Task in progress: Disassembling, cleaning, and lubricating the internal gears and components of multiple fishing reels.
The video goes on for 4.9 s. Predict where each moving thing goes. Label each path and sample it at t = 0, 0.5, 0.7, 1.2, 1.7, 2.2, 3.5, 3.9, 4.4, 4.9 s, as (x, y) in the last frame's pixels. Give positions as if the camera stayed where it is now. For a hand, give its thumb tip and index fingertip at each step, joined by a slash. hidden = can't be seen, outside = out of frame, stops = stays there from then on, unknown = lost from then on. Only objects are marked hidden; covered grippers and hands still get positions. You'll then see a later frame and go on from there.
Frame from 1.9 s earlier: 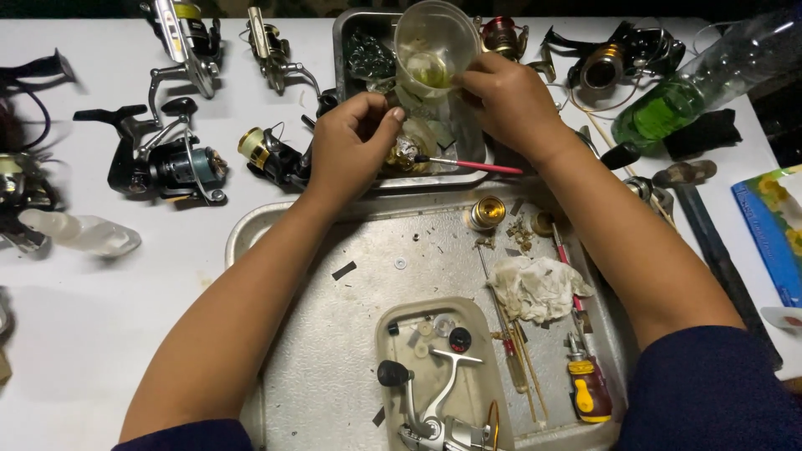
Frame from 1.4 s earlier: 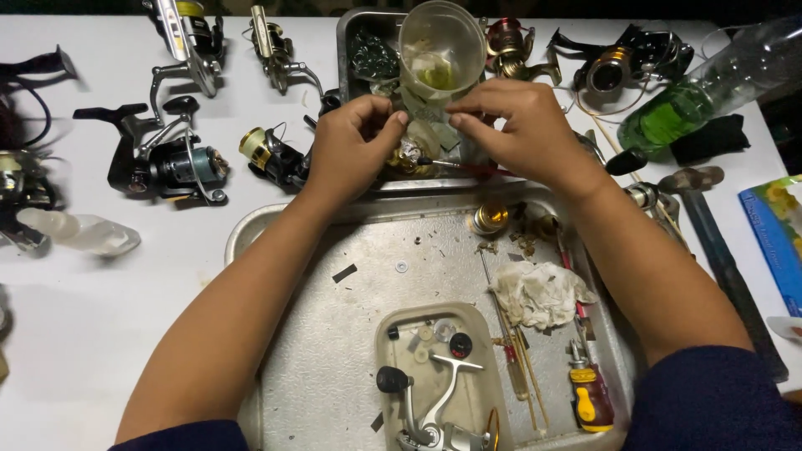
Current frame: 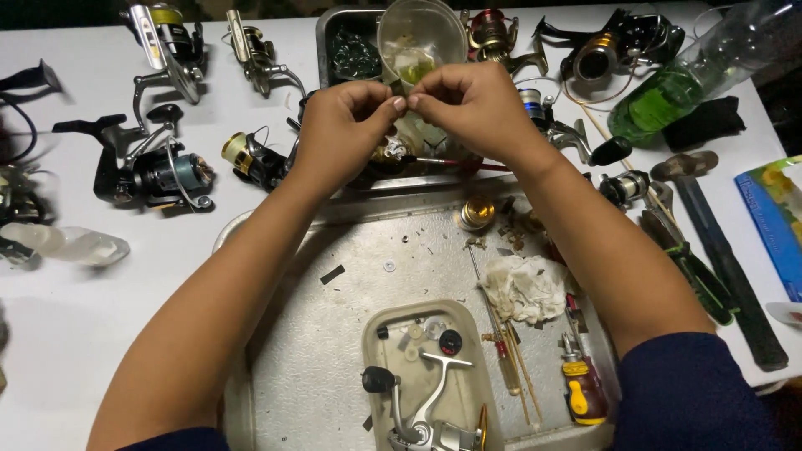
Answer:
small dark piece of sandpaper: (401, 91) (396, 106) (401, 114) (394, 110) (394, 116) (390, 114) (388, 85) (397, 104) stops
left hand: (403, 103)/(403, 107) (393, 115)/(395, 114) (396, 123)/(399, 122) (390, 123)/(386, 127) (392, 125)/(386, 127) (388, 125)/(387, 121) (385, 98)/(386, 84) (398, 111)/(398, 103) (395, 114)/(396, 108) (396, 118)/(400, 114)
right hand: (408, 103)/(408, 103) (405, 117)/(401, 118) (409, 119)/(403, 122) (401, 124)/(397, 125) (403, 122)/(399, 124) (402, 124)/(399, 122) (404, 103)/(400, 101) (402, 111)/(402, 113) stops

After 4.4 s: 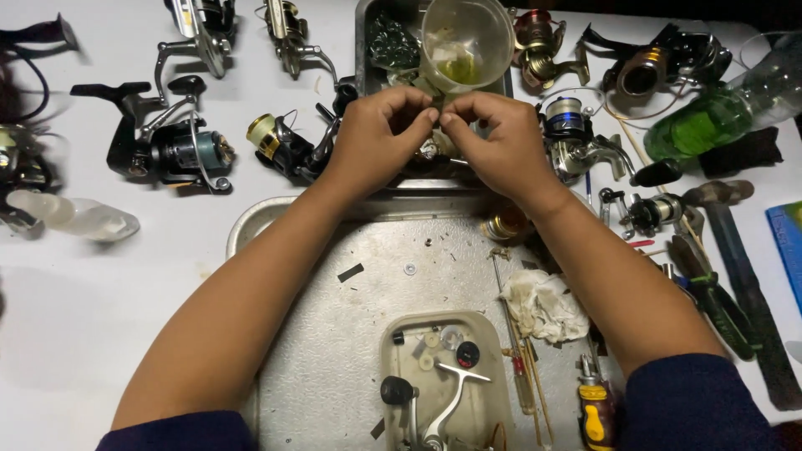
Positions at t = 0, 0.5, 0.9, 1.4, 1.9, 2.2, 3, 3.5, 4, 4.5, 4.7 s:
small dark piece of sandpaper: (439, 104) (437, 108) (439, 112) (437, 107) (441, 109) (442, 114) (449, 123) (456, 96) (448, 84) (440, 86) (442, 98)
left hand: (435, 113)/(437, 107) (435, 118)/(439, 114) (435, 119)/(439, 112) (436, 116)/(437, 115) (439, 119)/(441, 115) (439, 122)/(442, 120) (444, 132)/(448, 131) (454, 105)/(458, 99) (443, 92)/(452, 79) (438, 98)/(443, 98) (441, 107)/(446, 105)
right hand: (441, 118)/(440, 120) (444, 117)/(441, 119) (445, 115)/(442, 120) (444, 112)/(443, 117) (452, 115)/(450, 118) (510, 114)/(513, 112) (521, 133)/(519, 127) (503, 82)/(500, 78) (460, 92)/(454, 89) (452, 93)/(445, 106) (454, 100)/(448, 104)

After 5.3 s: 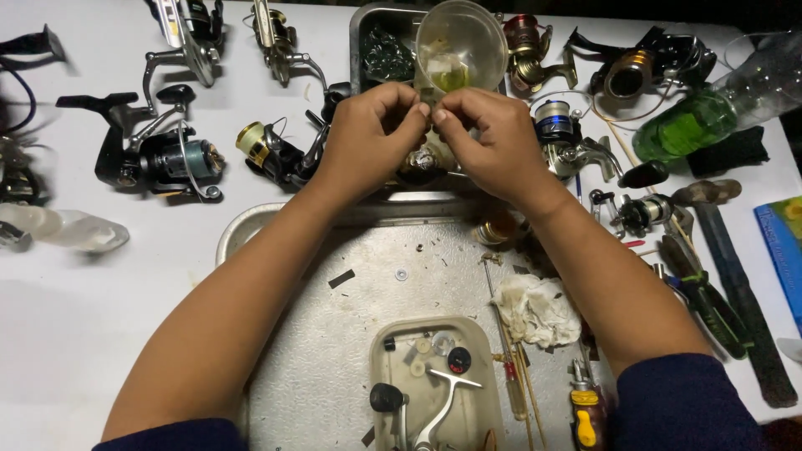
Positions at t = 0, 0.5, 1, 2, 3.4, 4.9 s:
left hand: (426, 113)/(428, 120) (426, 115)/(428, 123) (429, 116)/(431, 119) (429, 116)/(430, 118) (433, 107)/(436, 105) (433, 112)/(436, 116)
right hand: (436, 114)/(432, 121) (436, 114)/(433, 119) (438, 113)/(436, 118) (439, 111)/(438, 118) (451, 106)/(448, 114) (443, 112)/(440, 125)

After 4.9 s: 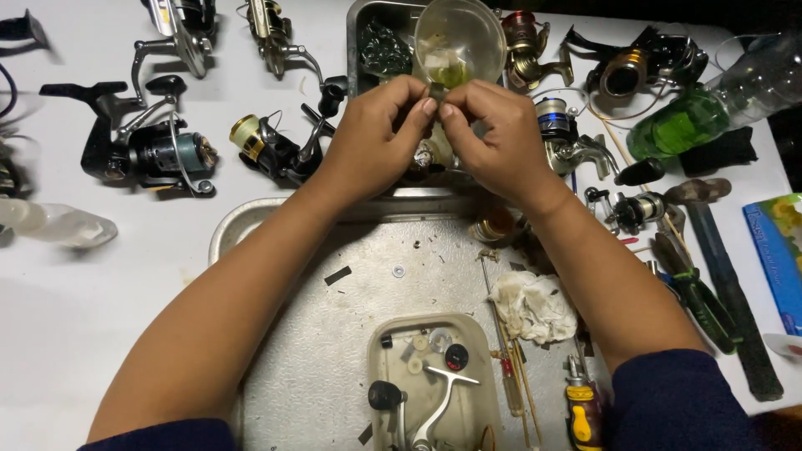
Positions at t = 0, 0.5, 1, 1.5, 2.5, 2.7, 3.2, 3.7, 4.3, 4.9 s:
left hand: (433, 107)/(435, 111) (428, 107)/(426, 115) (426, 106)/(424, 113) (426, 110)/(425, 112) (428, 107)/(427, 108) (429, 107)/(429, 112) (431, 108)/(433, 110) (429, 109)/(424, 123) (431, 106)/(430, 102) (436, 109)/(436, 95)

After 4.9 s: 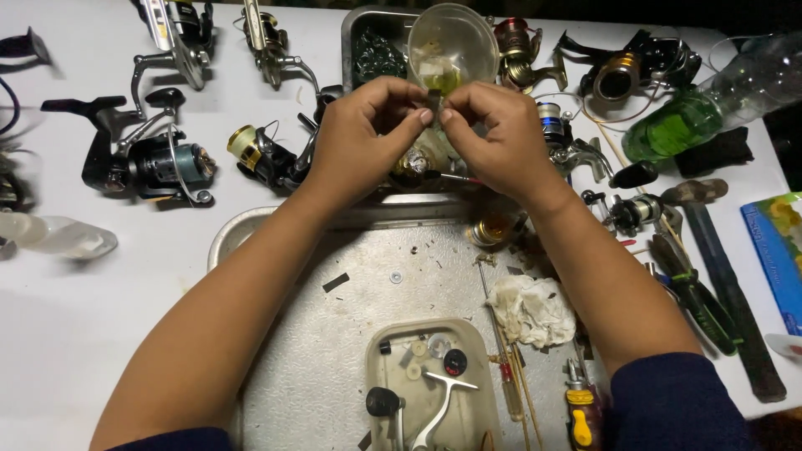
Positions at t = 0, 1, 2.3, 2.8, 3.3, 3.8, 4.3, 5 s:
left hand: (429, 116)/(429, 102) (423, 121)/(425, 116) (422, 124)/(429, 116) (423, 120)/(426, 120) (426, 124)/(428, 120) (426, 112)/(432, 107) stops

